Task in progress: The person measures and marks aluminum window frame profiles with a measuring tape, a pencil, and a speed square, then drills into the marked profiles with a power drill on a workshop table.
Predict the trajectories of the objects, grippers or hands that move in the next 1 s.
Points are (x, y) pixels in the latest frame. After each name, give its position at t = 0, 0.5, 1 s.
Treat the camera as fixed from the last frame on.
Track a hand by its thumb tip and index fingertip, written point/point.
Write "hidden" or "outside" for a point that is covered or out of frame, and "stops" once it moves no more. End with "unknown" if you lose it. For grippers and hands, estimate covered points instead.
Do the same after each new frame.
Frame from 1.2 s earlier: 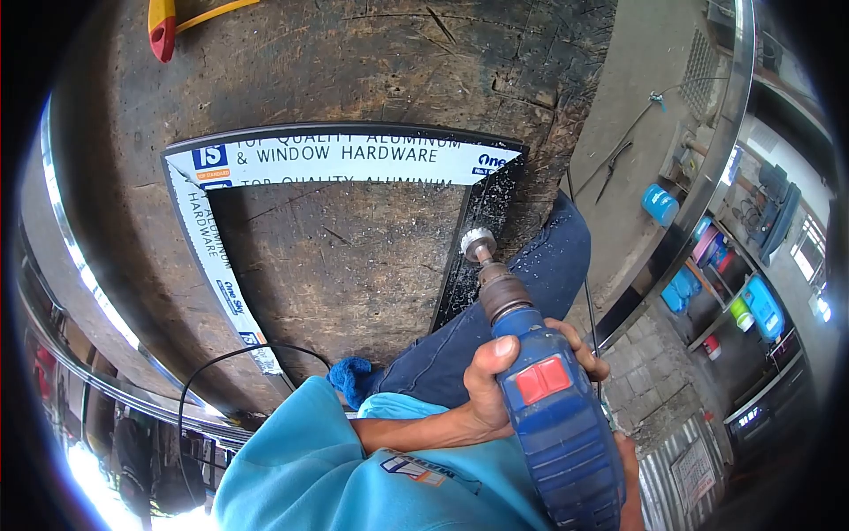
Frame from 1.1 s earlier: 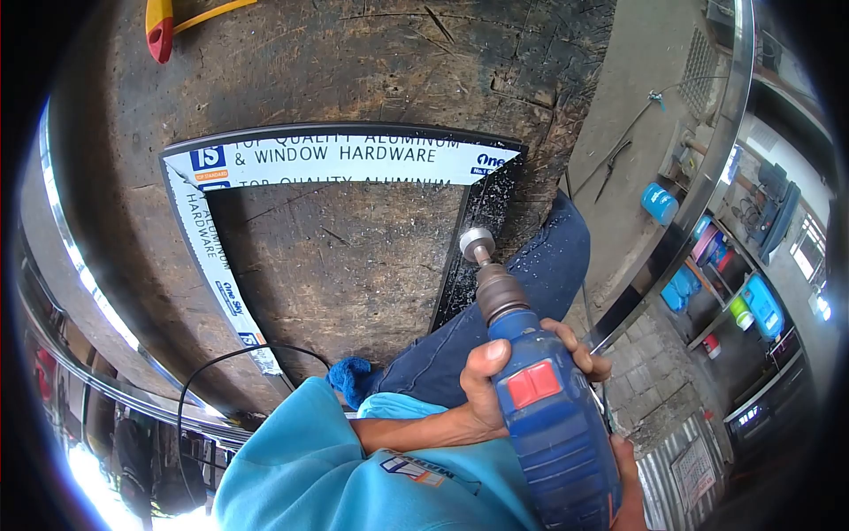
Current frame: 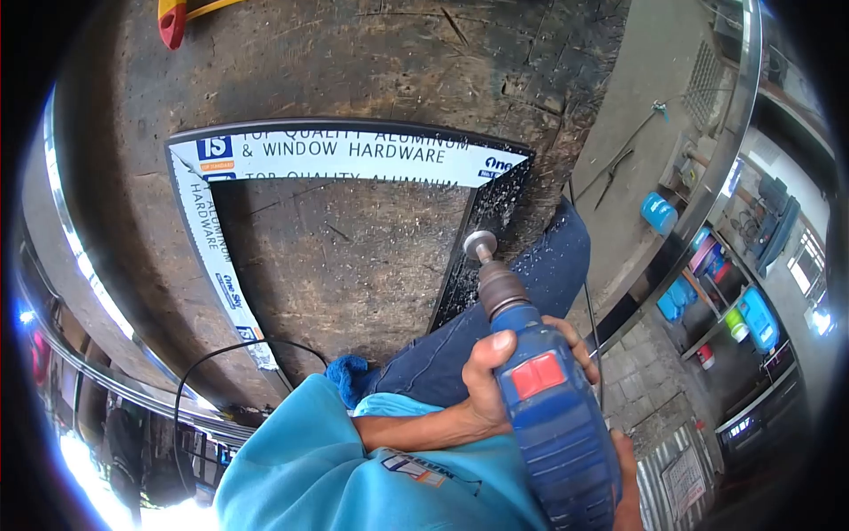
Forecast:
blue power drill with hole saw: (545, 397) (553, 432) (579, 485)
left hand: (495, 333)/(569, 331) (505, 363)/(581, 363) outside/(621, 487)
right hand: (569, 463)/(594, 399) outside/(611, 452) (520, 506)/(564, 481)

